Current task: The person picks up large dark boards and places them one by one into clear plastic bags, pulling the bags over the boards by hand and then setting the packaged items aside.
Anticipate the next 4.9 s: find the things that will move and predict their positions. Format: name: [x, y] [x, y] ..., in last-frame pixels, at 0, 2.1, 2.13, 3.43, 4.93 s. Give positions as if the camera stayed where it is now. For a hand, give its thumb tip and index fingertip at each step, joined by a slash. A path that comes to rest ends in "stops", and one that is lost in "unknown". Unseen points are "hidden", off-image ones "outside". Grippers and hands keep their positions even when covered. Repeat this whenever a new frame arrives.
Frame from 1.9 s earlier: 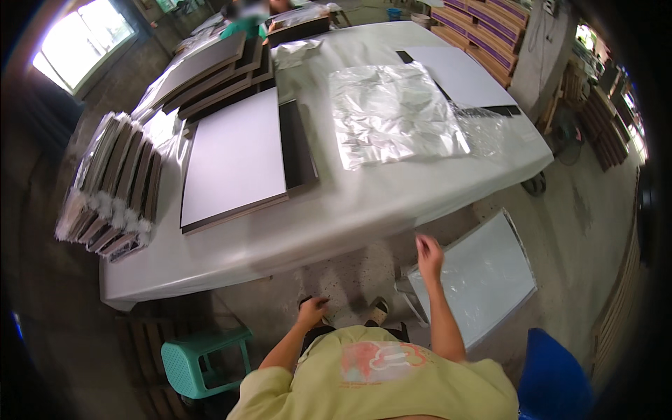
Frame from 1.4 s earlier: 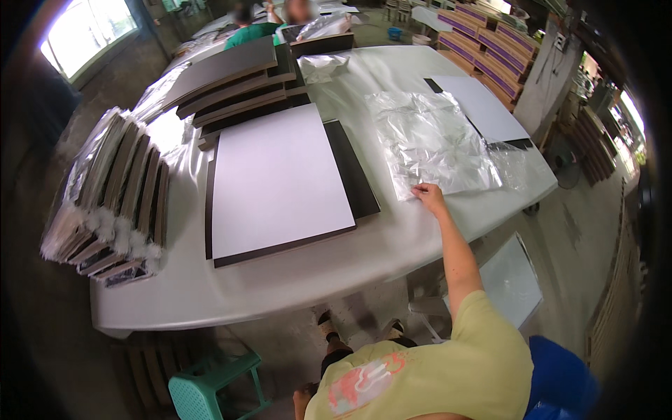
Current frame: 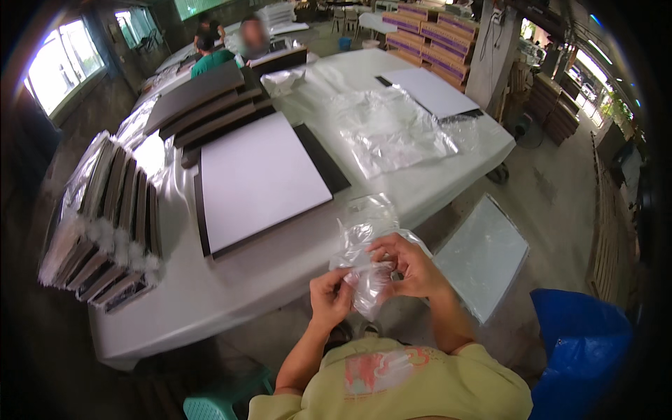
clear plastic bag: [370, 252] [285, 313] [288, 312] [364, 318] [255, 282]
left hand: [355, 279]/[352, 266] [278, 278]/[282, 283] [274, 277]/[279, 282] [219, 340]/[233, 319] [195, 312]/[200, 296]
right hand: [369, 278]/[368, 261] [299, 269]/[304, 271] [301, 267]/[305, 268] [439, 238]/[385, 224] [357, 269]/[338, 250]

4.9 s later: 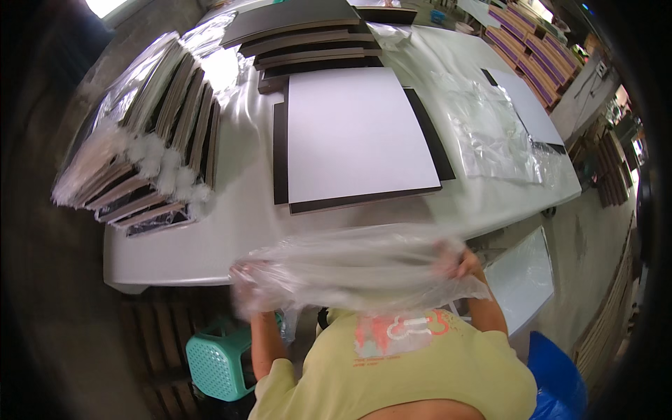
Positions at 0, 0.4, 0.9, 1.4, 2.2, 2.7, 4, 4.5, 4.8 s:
board with white and dark faces: [357, 131] [357, 131] [353, 141] [354, 188] [363, 191] [374, 208] [384, 221] [457, 249] [518, 282]
clear plastic bag: [357, 268] [358, 222] [359, 213] [369, 270] [378, 263] [384, 243] [386, 192] [461, 245] [520, 279]
clear plastic bag: hidden [262, 293] [255, 275] hidden hidden hidden hidden hidden hidden
left hand: [252, 274]/[260, 255] [283, 236]/[277, 216] [290, 220]/[282, 199] [292, 281]/[286, 266] [291, 290]/[288, 281] [241, 245]/[238, 226] [298, 264]/[287, 262] [336, 333]/[335, 308] [409, 316]/[428, 304]
right hand: [447, 271]/[434, 246] [438, 196]/[447, 179] [436, 204]/[442, 183] [442, 244]/[446, 239] [447, 236]/[448, 231] [480, 166]/[478, 151] [458, 224]/[463, 222] [488, 310]/[488, 302] [500, 354]/[505, 346]

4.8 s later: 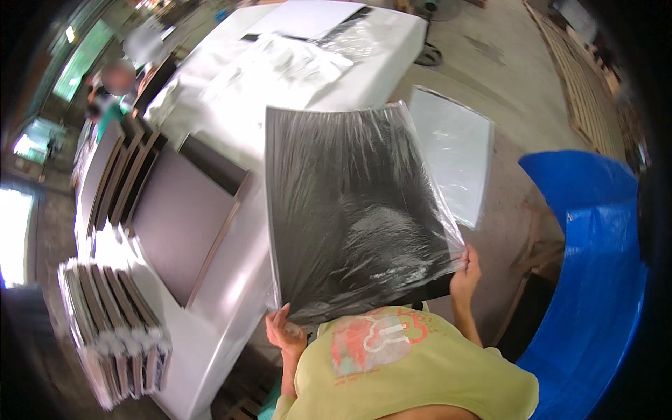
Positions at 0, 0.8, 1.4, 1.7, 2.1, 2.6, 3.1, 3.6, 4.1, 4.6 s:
board with white and dark faces: [355, 210] [449, 157] [435, 159] stops
clear plastic bag: [355, 206] [449, 154] [434, 156] stops
clear plastic bag: hidden [320, 244] [336, 267] [294, 286] [256, 306] [235, 323] [226, 336] [218, 340] [209, 369] [229, 336]
left hand: [289, 321]/[282, 307] [374, 184]/[371, 182] [321, 227]/[326, 212] [255, 280]/[254, 257] [243, 304]/[229, 300] [215, 315]/[210, 305] [191, 320]/[198, 323] [182, 345]/[186, 341] outside/[150, 392] [209, 371]/[201, 346]
right hand: [461, 257]/[460, 243] [480, 217]/[483, 208] [348, 249]/[346, 232] [287, 277]/[284, 272] [233, 293]/[239, 296] [200, 302]/[200, 300] [197, 317]/[199, 310] [239, 326]/[225, 325] [277, 286]/[252, 285] [218, 222]/[190, 225]

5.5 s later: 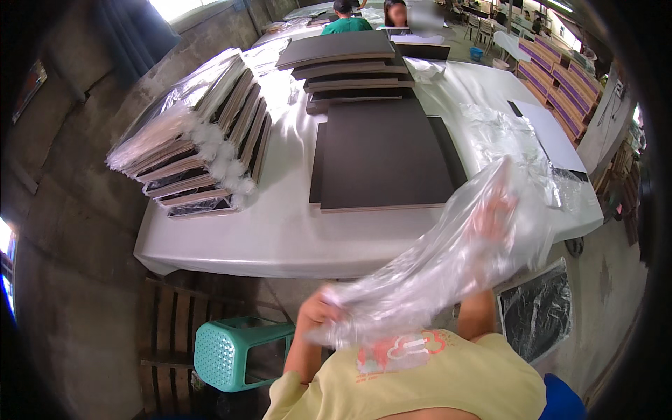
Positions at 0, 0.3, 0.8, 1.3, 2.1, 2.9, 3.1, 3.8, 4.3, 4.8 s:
board with white and dark faces: [382, 152] [382, 152] [383, 151] [383, 175] [389, 202] [390, 94] [392, 95] [413, 231] [451, 259] [459, 261]
clear plastic bag: [430, 268] [358, 268] [386, 217] [385, 249] [389, 254] [389, 53] [390, 74] [420, 202] [468, 253] [473, 239]
left hand: [294, 277]/[299, 257] [275, 287]/[284, 265] [322, 215]/[317, 202] [311, 253]/[315, 237] [313, 253]/[312, 248] [268, 84]/[268, 85] [308, 149]/[302, 150] [338, 266]/[329, 253] [333, 310]/[335, 297] [353, 311]/[355, 300]
right hand: [518, 226]/[503, 198] [466, 265]/[459, 246] [450, 198]/[461, 190] [465, 239]/[469, 229] [469, 242]/[470, 236] [513, 91]/[506, 84] [473, 142]/[480, 147] [466, 251]/[476, 256] [484, 340]/[494, 332] [441, 284]/[444, 267]

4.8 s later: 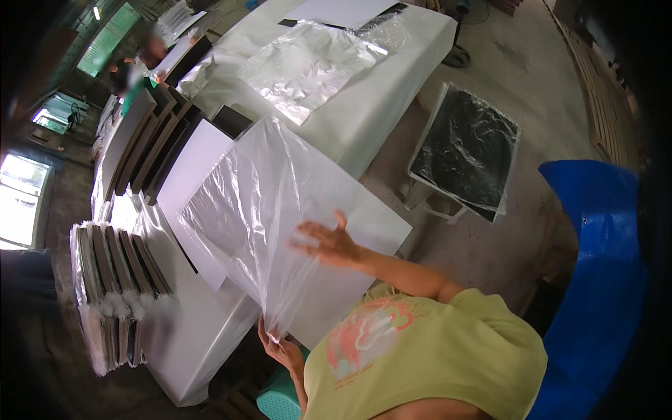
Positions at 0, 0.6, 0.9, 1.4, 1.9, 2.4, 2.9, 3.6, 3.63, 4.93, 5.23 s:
board with white and dark faces: [292, 226] [334, 201] [436, 164] [472, 149] [451, 151] stops
clear plastic bag: [268, 210] [333, 197] [437, 162] [473, 147] [450, 149] stops
clear plastic bag: [310, 68] [310, 68] [310, 68] [310, 68] [310, 68] [310, 68] [301, 77] [292, 81] [291, 85] [306, 285] [325, 266]
left hand: [269, 331]/[271, 318] [291, 326]/[285, 319] [353, 246]/[360, 232] [397, 159]/[395, 159] [308, 280]/[308, 275] [220, 311]/[217, 309] [248, 294]/[239, 292] [225, 304]/[222, 303] [222, 306]/[219, 305] [278, 371]/[280, 374] [250, 365]/[238, 373]
right hand: [318, 242]/[297, 234] [443, 238]/[444, 230] [483, 249]/[487, 243] [490, 225]/[493, 223] [486, 222]/[489, 224] [377, 170]/[375, 162] [316, 125]/[318, 122] [287, 70]/[285, 64] [286, 79]/[282, 73] [352, 143]/[353, 138] [314, 203]/[314, 197]

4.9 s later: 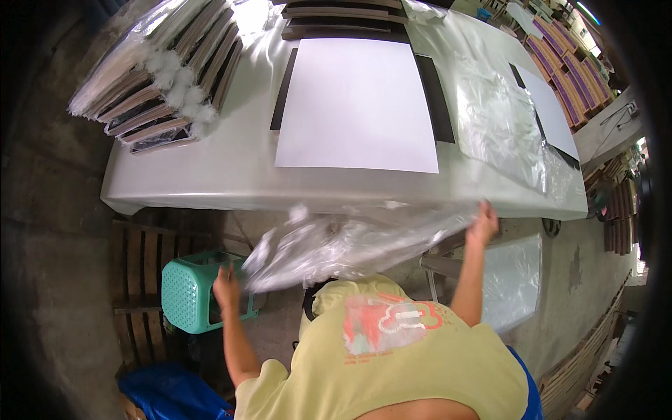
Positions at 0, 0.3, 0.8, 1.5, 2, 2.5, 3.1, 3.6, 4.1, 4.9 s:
board with white face: [357, 103] [357, 103] [357, 103] [357, 103] [357, 103] [357, 103] [357, 103] [357, 103] [357, 103] [347, 144]
clear plastic bag: [352, 244] [399, 258] [336, 234] [345, 235] [392, 223] [367, 268] [349, 212] [378, 218] [333, 212] [348, 226]
left hand: [231, 269]/[228, 272] [221, 244]/[201, 237] [381, 213]/[374, 213] [279, 182]/[294, 187] [288, 229]/[303, 211] [220, 208]/[237, 181] [227, 230]/[240, 206] [248, 217]/[265, 211] [242, 211]/[249, 202] [271, 230]/[267, 226]
right hand: [483, 203]/[485, 201] [433, 207]/[436, 203] [392, 211]/[396, 216] [398, 261]/[383, 256] [501, 177]/[491, 194] [461, 187]/[445, 187] [488, 197]/[466, 172] [510, 252]/[489, 195] [430, 214]/[431, 190] [435, 231]/[442, 225]

